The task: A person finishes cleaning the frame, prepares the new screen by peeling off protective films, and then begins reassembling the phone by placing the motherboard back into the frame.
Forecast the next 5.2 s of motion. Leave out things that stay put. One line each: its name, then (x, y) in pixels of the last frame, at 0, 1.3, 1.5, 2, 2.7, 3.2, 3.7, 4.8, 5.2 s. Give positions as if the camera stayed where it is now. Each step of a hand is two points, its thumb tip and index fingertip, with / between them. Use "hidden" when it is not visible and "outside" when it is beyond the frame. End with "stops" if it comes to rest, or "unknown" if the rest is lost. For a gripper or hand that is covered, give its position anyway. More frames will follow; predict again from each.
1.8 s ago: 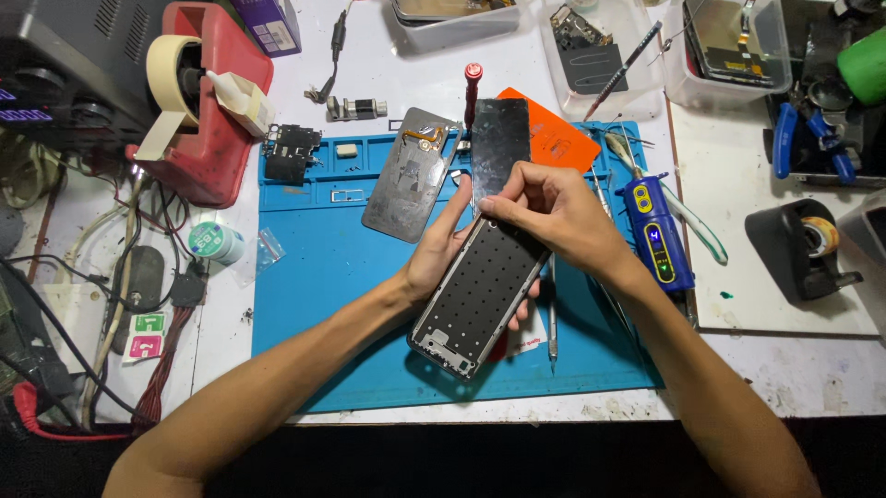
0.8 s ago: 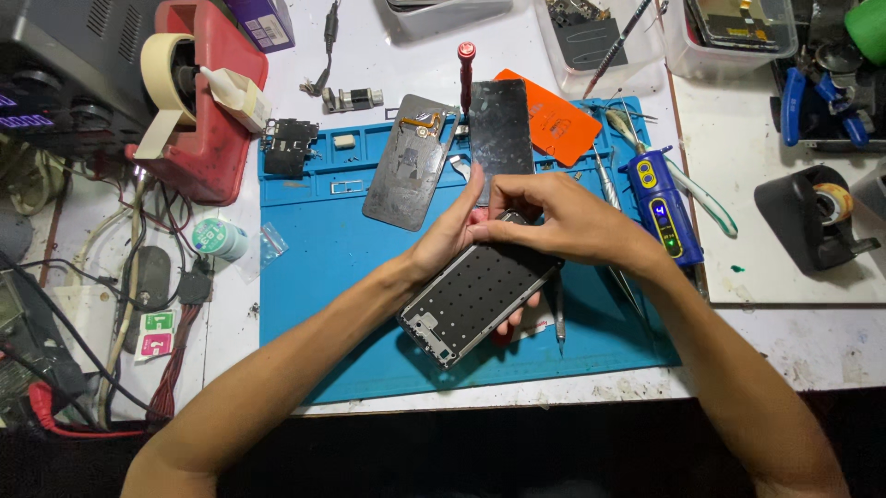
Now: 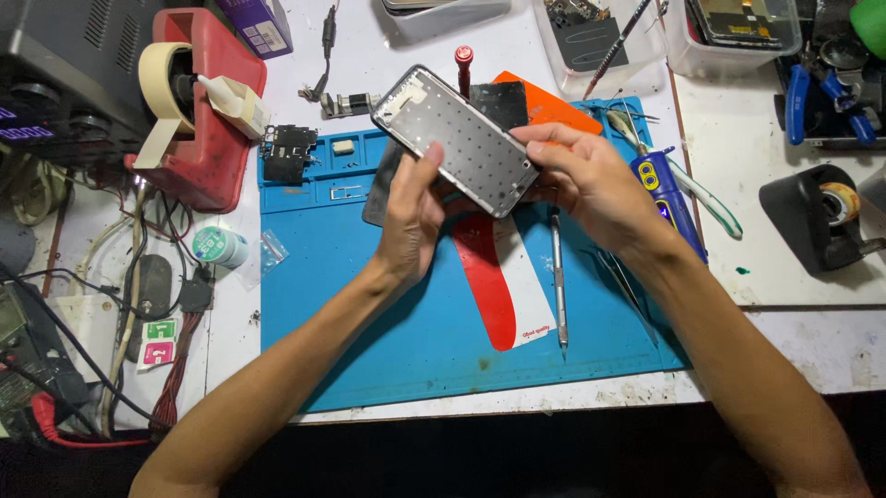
black phone frame with perforated plate: (455, 141) (459, 195) (457, 193) (460, 194) (455, 195) (461, 197) (459, 197) (462, 200) (462, 204)
left hand: (428, 146)/(446, 126) (497, 208)/(490, 191) (495, 205)/(488, 187) (499, 206)/(494, 188) (501, 198)/(495, 193) (509, 200)/(503, 200) (511, 201)/(504, 197) (502, 228)/(501, 226) (517, 224)/(510, 219)
right hand: (530, 147)/(513, 137) (501, 181)/(500, 192) (502, 180)/(498, 190) (511, 153)/(522, 174) (513, 175)/(499, 183) (508, 178)/(501, 181) (510, 184)/(500, 182) (509, 191)/(508, 191) (507, 193)/(508, 193)

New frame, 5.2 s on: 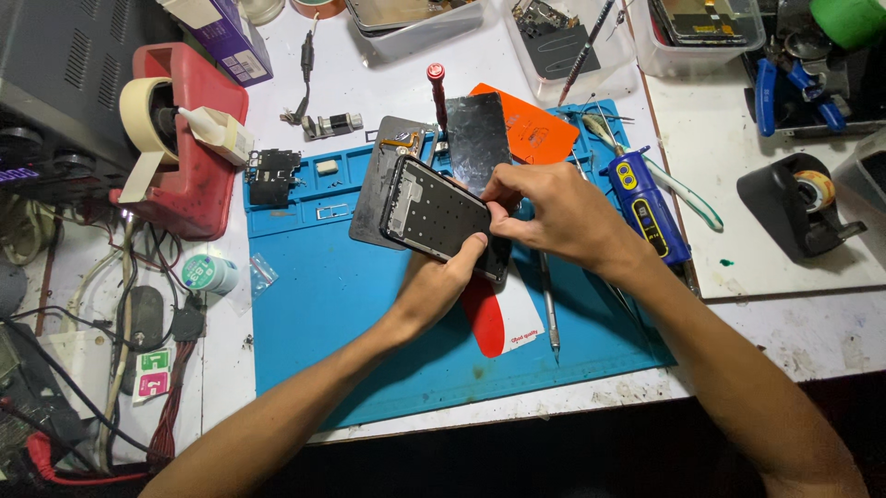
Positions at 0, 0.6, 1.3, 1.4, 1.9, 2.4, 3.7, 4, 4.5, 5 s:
black phone frame with perforated plate: (444, 219) (442, 218) (435, 219) (434, 218) (445, 222) (467, 240) (463, 238) (462, 247) (465, 252) (471, 255)
left hand: (500, 235)/(494, 229) (501, 214)/(493, 235) (478, 222)/(480, 229) (482, 222)/(478, 238) (486, 229)/(488, 228) (488, 228)/(503, 206) (471, 217)/(508, 218) (466, 218)/(504, 222) (480, 226)/(508, 222) (489, 233)/(517, 240)
right hand: (487, 205)/(488, 205) (484, 204)/(489, 203) (492, 198)/(481, 193) (482, 197)/(475, 191) (477, 197)/(486, 202) (510, 149)/(499, 131) (498, 174)/(477, 146) (501, 197)/(471, 144) (490, 188)/(472, 148) (508, 151)/(495, 158)

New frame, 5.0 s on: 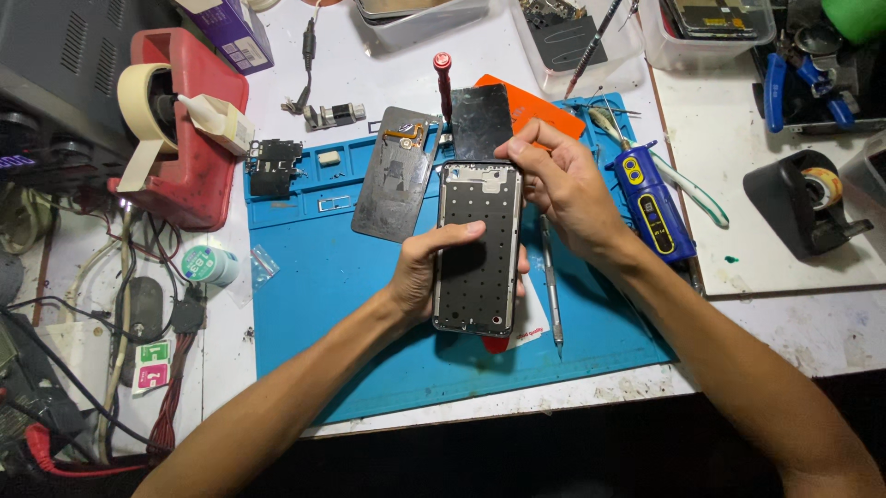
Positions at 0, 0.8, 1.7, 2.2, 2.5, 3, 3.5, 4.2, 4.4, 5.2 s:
black phone frame with perforated plate: (476, 249) (460, 242) (469, 239) (467, 236) (472, 248) (460, 238) (456, 183) (730, 21) (709, 19) (611, 51)
left hand: (496, 228)/(523, 235) (426, 188)/(504, 263) (470, 195)/(487, 215) (470, 194)/(494, 210) (477, 200)/(510, 222) (455, 247)/(509, 261) (471, 210)/(520, 247) (486, 205)/(518, 259) (491, 211)/(519, 259) (422, 168)/(412, 157)
right hand: (515, 144)/(501, 150) (495, 168)/(474, 162) (466, 273)/(462, 138) (464, 266)/(466, 128) (497, 173)/(468, 151) (517, 150)/(498, 161) (544, 134)/(530, 115) (746, 52)/(723, 30) (708, 40)/(705, 45) (635, 69)/(645, 68)

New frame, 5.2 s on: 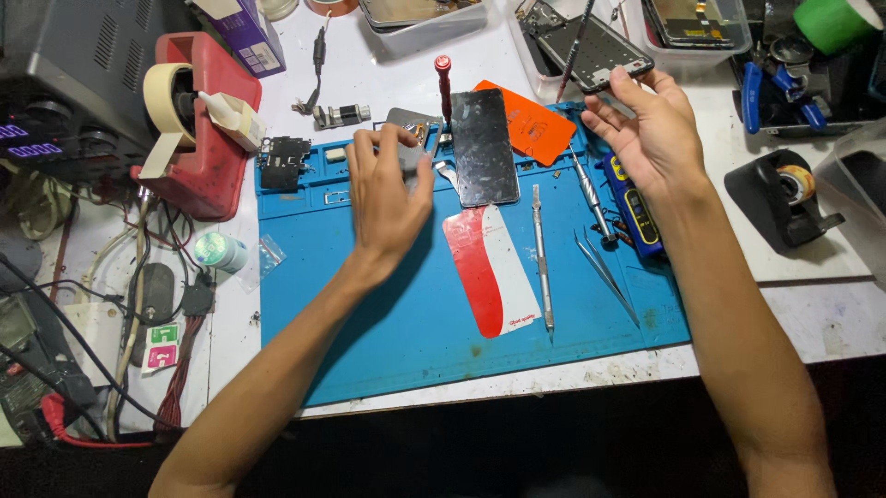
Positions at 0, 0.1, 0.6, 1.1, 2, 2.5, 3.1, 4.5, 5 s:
grey screen panel with orange flex cable: (403, 166) (404, 166) (406, 166) (416, 152) (625, 35) hidden hidden hidden hidden
glossy black replacement screen: (485, 148) (485, 148) (485, 148) (485, 148) (485, 148) (485, 148) (484, 147) (468, 100) (520, 106)
left hand: (422, 160)/(413, 150) (418, 164)/(398, 140) (405, 161)/(384, 120) (389, 147)/(376, 121) (432, 158)/(444, 148) (454, 181)/(457, 183) (479, 207)/(475, 167) (392, 131)/(410, 139) (405, 139)/(422, 177)
right hand: (617, 73)/(627, 72) (616, 75)/(621, 67) (628, 80)/(660, 44) (591, 74)/(587, 70) (731, 30)/(716, 15) (693, 39)/(658, 14) (630, 54)/(602, 41) (551, 93)/(544, 65) (563, 90)/(550, 98)

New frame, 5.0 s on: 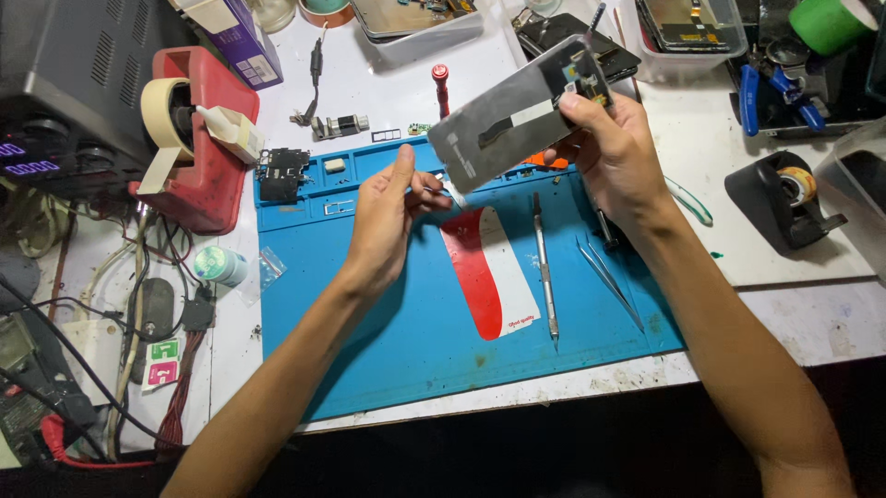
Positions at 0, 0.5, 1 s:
glossy black replacement screen: (519, 115) (479, 179) (466, 168)
left hand: (405, 150)/(423, 187) (472, 195)/(472, 173) (471, 192)/(465, 161)
right hand: (563, 99)/(549, 107) (521, 119)/(500, 134) (505, 157)/(500, 157)

